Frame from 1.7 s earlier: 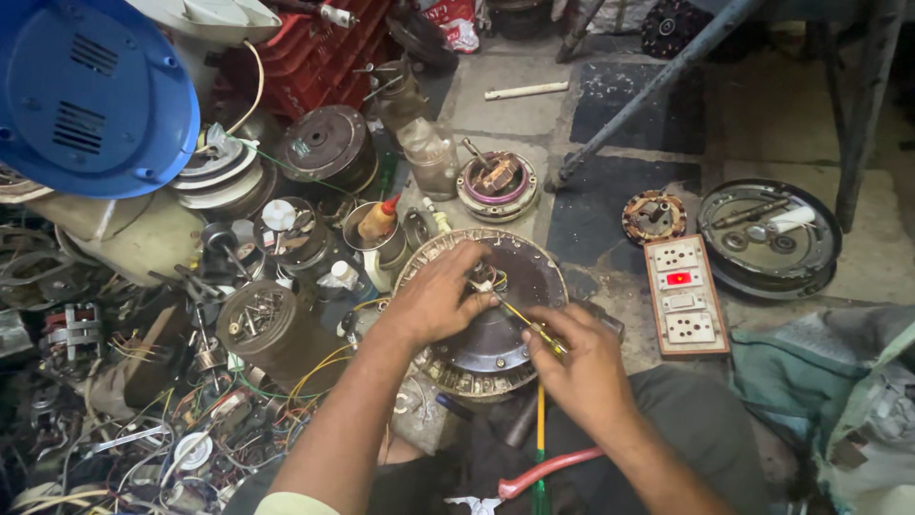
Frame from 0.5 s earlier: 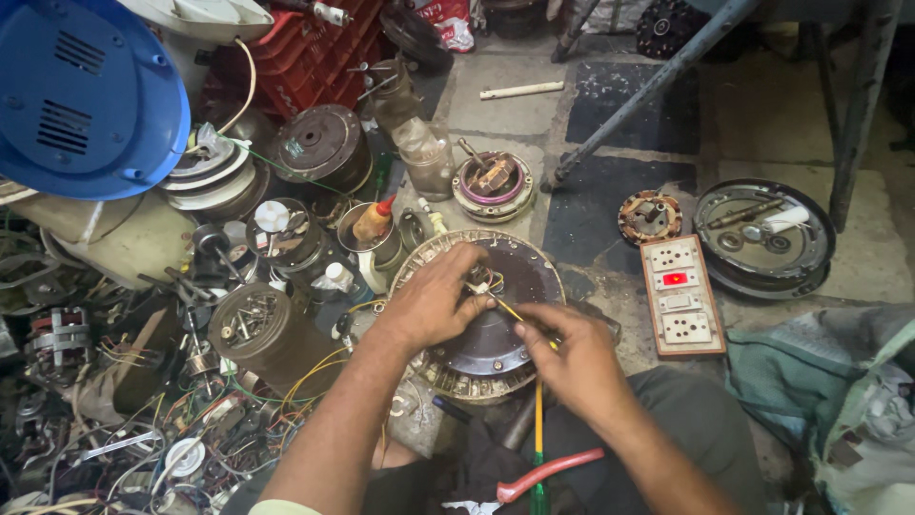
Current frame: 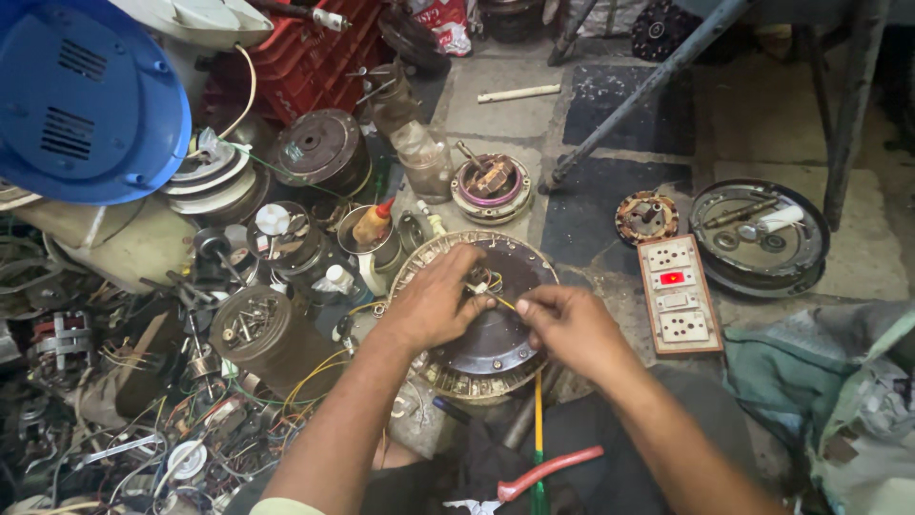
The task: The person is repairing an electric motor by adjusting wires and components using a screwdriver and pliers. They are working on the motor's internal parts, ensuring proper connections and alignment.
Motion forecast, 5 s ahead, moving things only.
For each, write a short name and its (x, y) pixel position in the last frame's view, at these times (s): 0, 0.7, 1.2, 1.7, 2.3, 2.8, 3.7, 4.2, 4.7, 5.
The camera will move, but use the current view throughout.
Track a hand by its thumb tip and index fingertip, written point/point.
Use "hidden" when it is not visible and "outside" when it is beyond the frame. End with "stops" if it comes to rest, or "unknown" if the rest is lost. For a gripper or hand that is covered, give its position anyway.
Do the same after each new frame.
round dark fan motor with capacitor: (492, 308) (487, 309) (493, 312) (495, 316) (502, 288) stops
small yellow tester screwdriver: (526, 318) (523, 318) (522, 274) (555, 259) (593, 375) (591, 392) (405, 384) (462, 355) (575, 323) (451, 436)
yellow test wire with plug: (317, 373) (317, 373) (317, 373) (317, 373) (317, 373) (290, 415) (203, 498) (229, 409) outside outside
left hand: (491, 305)/(479, 257) (488, 306)/(481, 257) (494, 313)/(483, 234) (492, 323)/(469, 244) (326, 367)/(321, 352) (313, 374)/(308, 355) (347, 412)/(347, 399) (210, 364)/(192, 357) (241, 462)/(235, 470) outside
right hand: (519, 310)/(516, 315) (521, 314)/(518, 319) (498, 282)/(496, 285) (540, 271)/(538, 278) (569, 382)/(568, 370) (571, 398)/(567, 385) (375, 392)/(358, 359) (439, 359)/(441, 359) (539, 331)/(528, 313) (434, 417)/(418, 422)

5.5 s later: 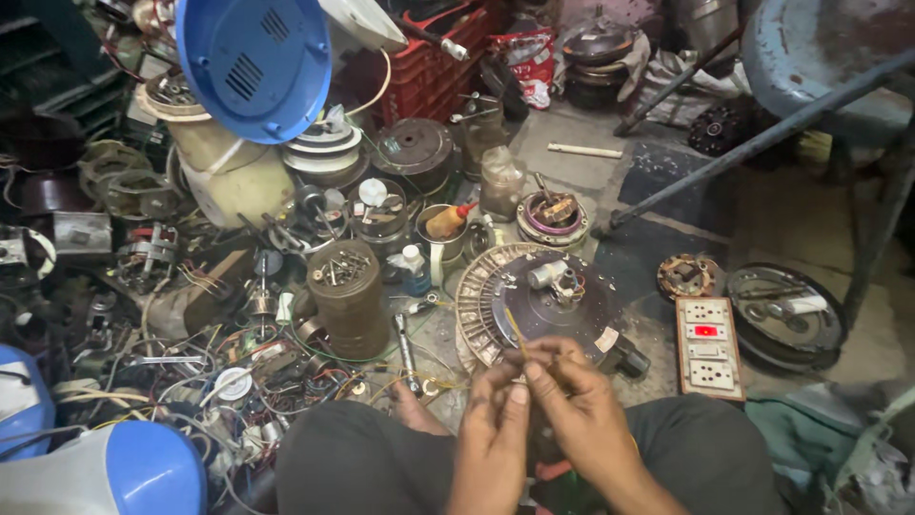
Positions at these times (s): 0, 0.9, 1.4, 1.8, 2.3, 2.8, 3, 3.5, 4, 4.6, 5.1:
yellow test wire with plug: (515, 393) (511, 372) (503, 402) (356, 399) (393, 329) (419, 342) (535, 311) (549, 352) (526, 345) (526, 350) (532, 285)
left hand: (520, 384)/(527, 369) (493, 391)/(497, 375) (481, 440)/(485, 415) (333, 339)/(348, 327) (365, 377)/(371, 362) (348, 355)/(347, 356) (340, 354)/(341, 357) (347, 359)/(348, 366) (368, 354)/(366, 358) (378, 354)/(377, 365) (463, 317)/(472, 317)
right hand: (531, 375)/(514, 363) (552, 381)/(555, 374) (563, 393)/(554, 367) (486, 321)/(478, 313) (438, 314)/(436, 285) (492, 364)/(491, 337) (784, 285)/(779, 280) (698, 280)/(717, 276) (699, 279)/(702, 264) (695, 282)/(701, 271) (555, 387)/(548, 374)

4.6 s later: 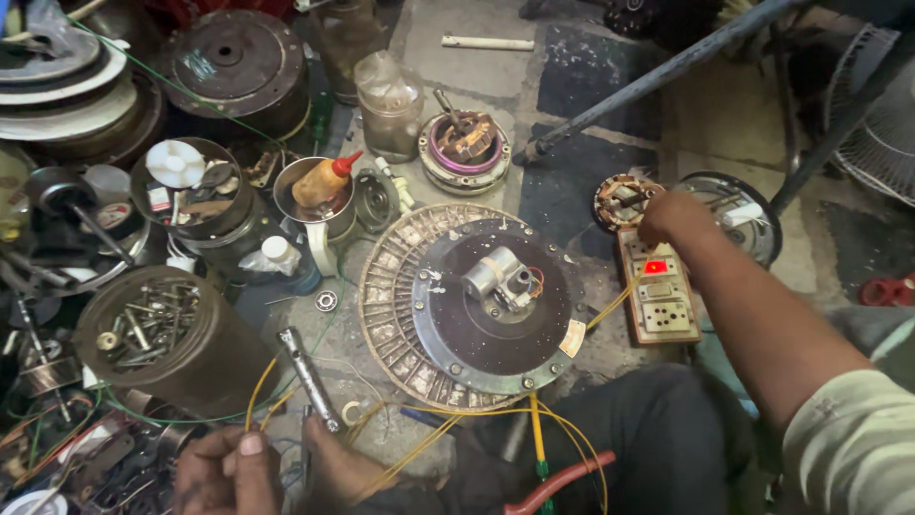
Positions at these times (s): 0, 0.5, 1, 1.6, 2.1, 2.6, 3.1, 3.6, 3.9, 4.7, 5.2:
yellow test wire with plug: (479, 412) (494, 408) (489, 433) (499, 416) stops
left hand: (268, 433)/(272, 443) (381, 395)/(395, 381) (389, 365)/(390, 359) (389, 344)/(382, 339) (383, 352)/(373, 340) stops
right hand: (651, 243)/(656, 226) (524, 457)/(511, 432) (566, 386)/(553, 384) (584, 345)/(578, 331) (595, 351)/(588, 333) (591, 374)/(587, 362) (586, 372)/(583, 359) (589, 370)/(583, 355) (579, 373)/(572, 359) (586, 377)/(579, 366) (577, 374)/(568, 364)

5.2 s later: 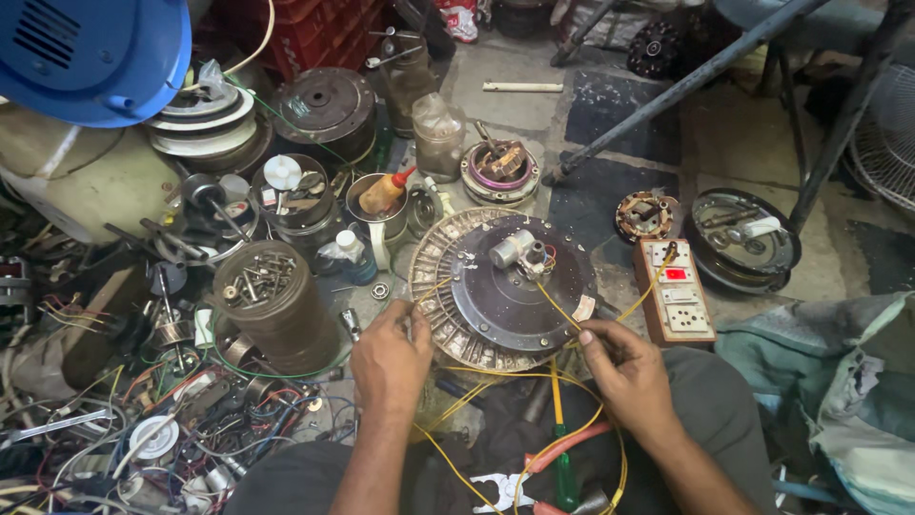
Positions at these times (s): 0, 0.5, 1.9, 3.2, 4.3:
left hand: (419, 313)/(411, 307) (423, 314)/(419, 307) (470, 304)/(466, 294) (466, 316)/(460, 312) (387, 341)/(388, 333)
right hand: (584, 339)/(577, 333) (585, 336)/(581, 328) (587, 329)/(583, 323) (578, 356)/(578, 358) (719, 414)/(746, 364)

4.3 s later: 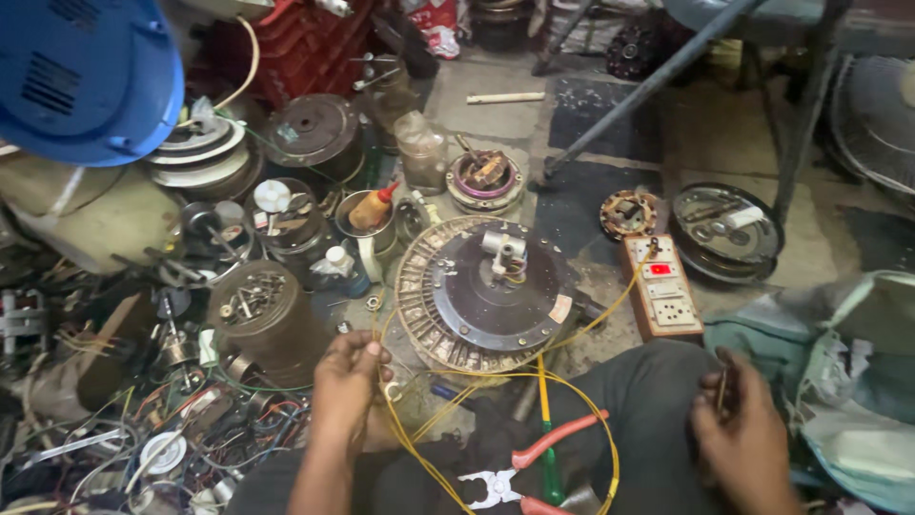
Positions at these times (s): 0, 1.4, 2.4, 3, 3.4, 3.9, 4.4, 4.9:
small yellow tester screwdriver: (722, 389) (639, 478) stops
long yellow screwdriver with green handle: (545, 403) (554, 419) (625, 396) (633, 233) (564, 257) (552, 258) stops
yellow test wire with plug: (500, 376) (482, 382) (495, 371) (501, 372) (491, 376) stops
left hand: (377, 347)/(378, 340) (387, 340)/(386, 324) (387, 329)/(388, 334) (392, 334)/(392, 335) (396, 334)/(396, 338) (394, 334)/(396, 336) (389, 335)/(390, 329) (389, 337)/(389, 337)
right hand: (702, 400)/(724, 350) (537, 378)/(550, 347) (613, 419)/(606, 413) (648, 279)/(638, 268) (539, 267)/(538, 255) (530, 272)/(527, 261) (521, 275)/(528, 274) (549, 270)/(539, 276)

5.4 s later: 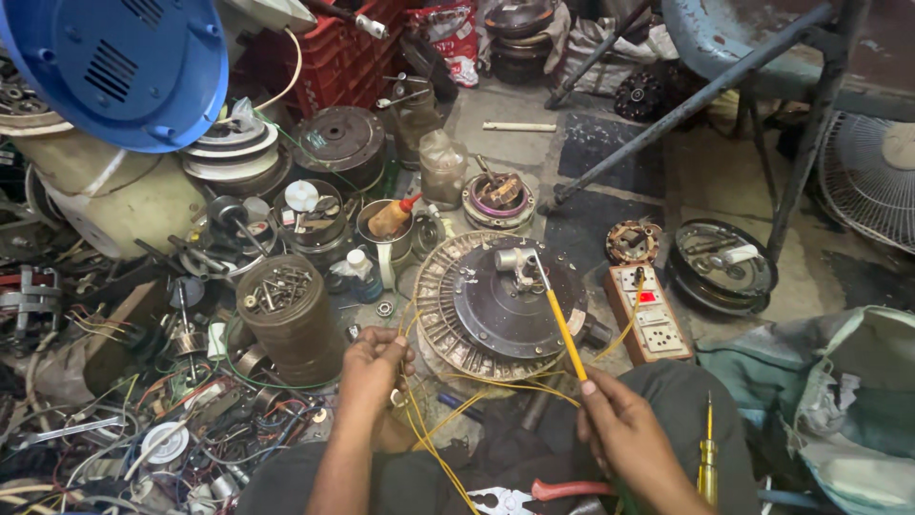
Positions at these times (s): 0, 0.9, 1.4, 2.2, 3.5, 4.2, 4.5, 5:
round dark fan motor with capacitor: (519, 298) (519, 298) (519, 298) (515, 291) (530, 281) (531, 290) (526, 293) (524, 296)
long yellow screwdriver with green handle: (578, 366) (583, 382) (583, 385) (578, 398) (566, 284) (566, 290) (562, 293) (558, 295)
yellow test wire with plug: (500, 385) (500, 384) (500, 384) (495, 377) (519, 376) (517, 380) stops
left hand: (403, 339)/(402, 339) (403, 339)/(402, 338) (405, 339)/(404, 336) (404, 328)/(403, 333) (484, 309)/(480, 313) (501, 304)/(492, 307) (495, 304)/(488, 305) (494, 307)/(488, 307)
right hand: (584, 386)/(572, 371) (589, 404)/(576, 392) (587, 400)/(576, 387) (553, 312)/(527, 319) (577, 289)/(566, 317) (578, 296)/(569, 324) (575, 298)/(566, 326) (571, 301)/(563, 328)

